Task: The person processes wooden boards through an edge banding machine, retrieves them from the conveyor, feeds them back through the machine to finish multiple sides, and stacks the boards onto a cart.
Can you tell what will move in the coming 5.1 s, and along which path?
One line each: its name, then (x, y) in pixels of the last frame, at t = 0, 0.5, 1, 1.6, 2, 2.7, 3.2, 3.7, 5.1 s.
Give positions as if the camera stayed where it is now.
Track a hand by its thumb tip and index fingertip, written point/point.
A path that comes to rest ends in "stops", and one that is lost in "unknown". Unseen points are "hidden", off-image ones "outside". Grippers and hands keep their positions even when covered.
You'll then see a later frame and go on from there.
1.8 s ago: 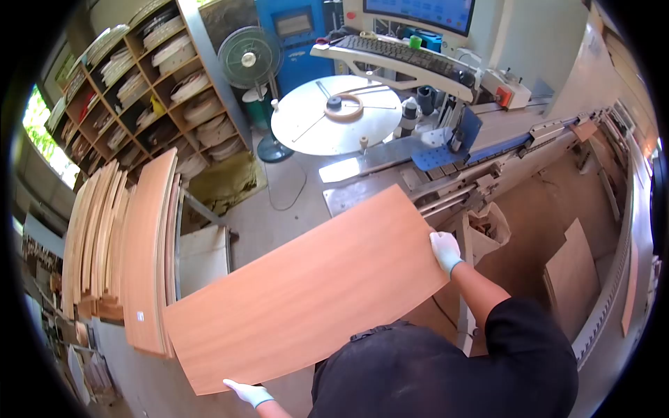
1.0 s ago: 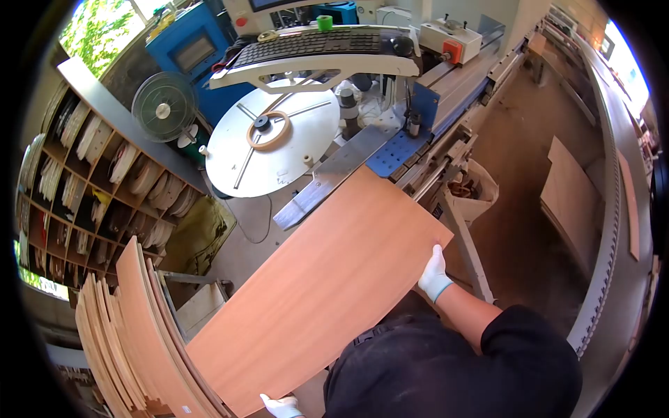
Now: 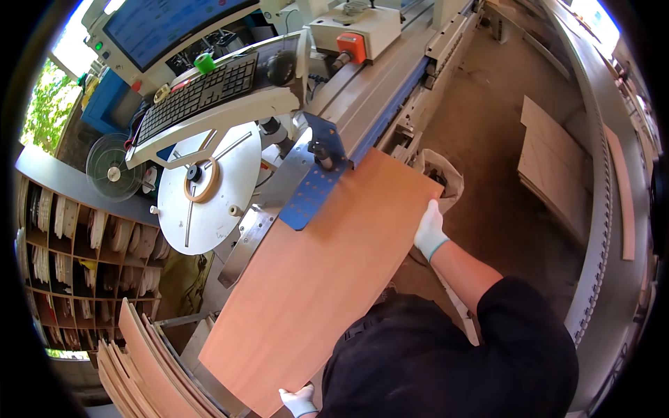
long wood-grain board: (319, 274) (344, 240) (361, 218) (369, 209) (389, 197) (456, 95) stops
grooved wood board with white label: (622, 188) (622, 188) (622, 188) (622, 188) (622, 188) (622, 188) (622, 188) (622, 188) outside
left hand: (277, 385)/(282, 374) (273, 382)/(278, 381) (275, 342)/(259, 323) (291, 290)/(282, 269) (289, 278)/(270, 256) (294, 285)/(272, 259) (295, 285)/(274, 261) unknown
right hand: (427, 194)/(411, 192) (454, 165)/(446, 164) (431, 208)/(426, 201) (379, 296)/(380, 279) (379, 304)/(374, 291) (414, 242)/(404, 236) (428, 377)/(428, 373) unknown

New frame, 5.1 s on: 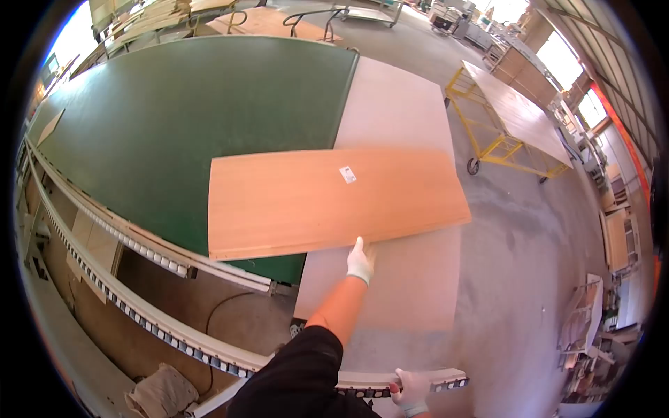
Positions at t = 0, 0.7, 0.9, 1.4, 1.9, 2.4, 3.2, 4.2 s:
grooved wood board with white label: (340, 201) (381, 242) (391, 247) (440, 242) (454, 284) outside outside hidden
left hand: (359, 234)/(362, 235) (319, 264)/(327, 269) (329, 267)/(333, 272) (348, 243)/(350, 243) (278, 276)/(307, 242) outside unknown
right hand: (388, 380)/(399, 369) (467, 317)/(458, 318) (465, 320)/(455, 320) (497, 305)/(490, 303) (521, 306)/(519, 289) (524, 308)/(514, 298) outside outside

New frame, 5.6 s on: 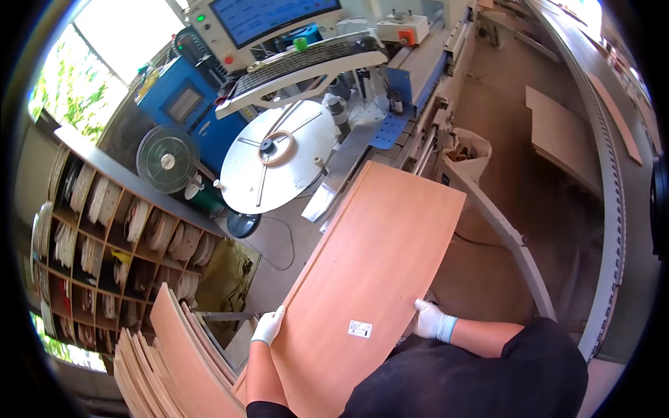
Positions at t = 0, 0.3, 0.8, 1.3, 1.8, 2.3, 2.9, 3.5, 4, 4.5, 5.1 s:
grooved wood board with white label: (350, 293) (365, 259) (378, 216) (389, 197) (406, 177) (455, 131) (415, 166) (439, 151) (605, 129) stops
left hand: (283, 305)/(280, 314) (287, 293)/(285, 305) (294, 266)/(293, 283) (310, 241)/(305, 247) (302, 316)/(279, 313) (315, 276)/(292, 274) (339, 208)/(322, 194) (326, 190)/(314, 191) (307, 204)/(305, 200) (492, 376)/(495, 368) (571, 395)/(576, 390)
right hand: (408, 296)/(397, 297) (401, 285)/(390, 293) (409, 258)/(397, 265) (427, 232)/(421, 233) (452, 180)/(439, 181) (445, 191)/(438, 194) (430, 237)/(417, 240) (446, 214)/(438, 215) (500, 337)/(499, 335) (577, 396)/(580, 393) outside

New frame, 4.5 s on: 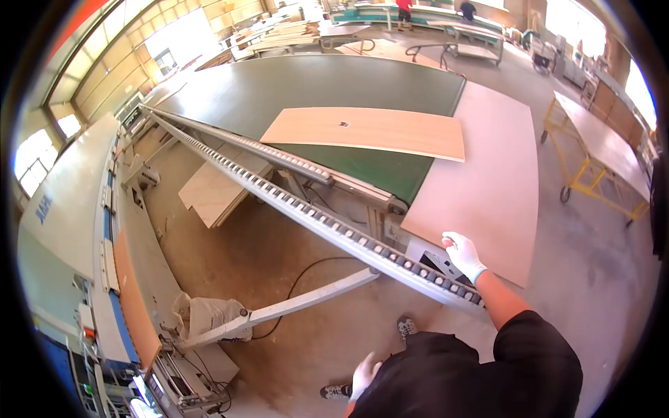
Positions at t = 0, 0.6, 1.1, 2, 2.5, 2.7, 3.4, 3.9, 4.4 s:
wood board with black label: (366, 131) (366, 131) (417, 166) (437, 158) (431, 185) (411, 212) (318, 253) (341, 257) (344, 264)
left hand: (374, 367)/(368, 362) (436, 262)/(431, 253) (435, 264)/(432, 252) (495, 294)/(491, 271) (422, 279)/(429, 271) (368, 313)/(376, 302) (261, 382)/(267, 369) (259, 415)/(266, 409) (267, 389)/(281, 388)
right hand: (447, 240)/(446, 234) (512, 212)/(511, 208) (525, 189)/(524, 195) (497, 234)/(482, 227) (527, 223)/(497, 213) (519, 252)/(498, 239) (379, 327)/(365, 326) (432, 199)/(423, 201) (420, 154)/(410, 158)

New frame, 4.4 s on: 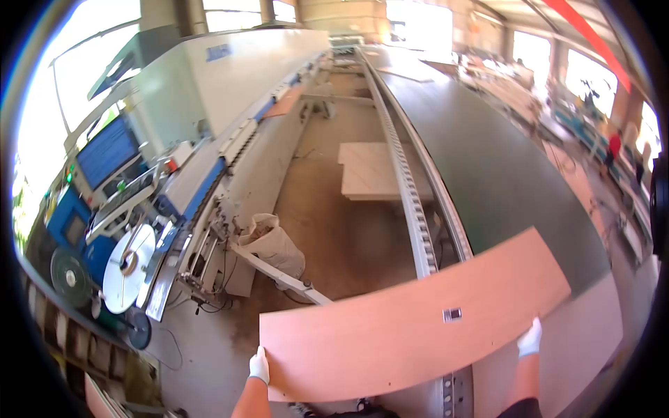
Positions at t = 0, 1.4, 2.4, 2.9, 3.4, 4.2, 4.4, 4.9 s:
wood board with black label: (413, 329) (161, 382) (133, 352) (121, 325) (132, 334) (128, 315) (128, 306) (140, 285)
left hand: (258, 342)/(267, 350) outside outside outside outside outside outside outside
right hand: (537, 301)/(528, 295) (243, 305)/(240, 308) (207, 315)/(206, 320) (193, 320)/(193, 326) (196, 317)/(200, 325) (194, 309)/(197, 313) (195, 299)/(198, 304) (204, 270)/(202, 277)

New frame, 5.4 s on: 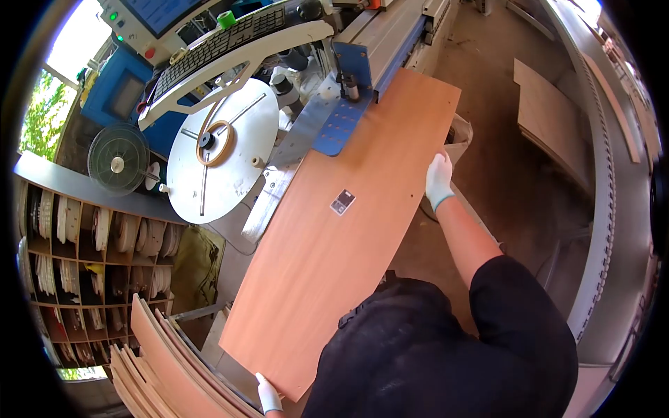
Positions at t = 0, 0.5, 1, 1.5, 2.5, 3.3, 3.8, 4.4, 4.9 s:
wood board with black label: (343, 225) (344, 206) (361, 177) (377, 159) (431, 126) (456, 34) stops
left hand: (256, 372)/(271, 374) (271, 344)/(263, 344) (295, 290)/(277, 271) (289, 229)/(274, 210) (288, 218)/(269, 201) (298, 233)/(274, 216) (468, 329)/(468, 299) unknown
right hand: (438, 149)/(430, 142) (437, 152)/(431, 137) (426, 184)/(426, 166) (398, 249)/(401, 223) (442, 145)/(433, 146) (527, 353)/(523, 352) (548, 381)/(559, 379) (549, 376)/(558, 374) unknown

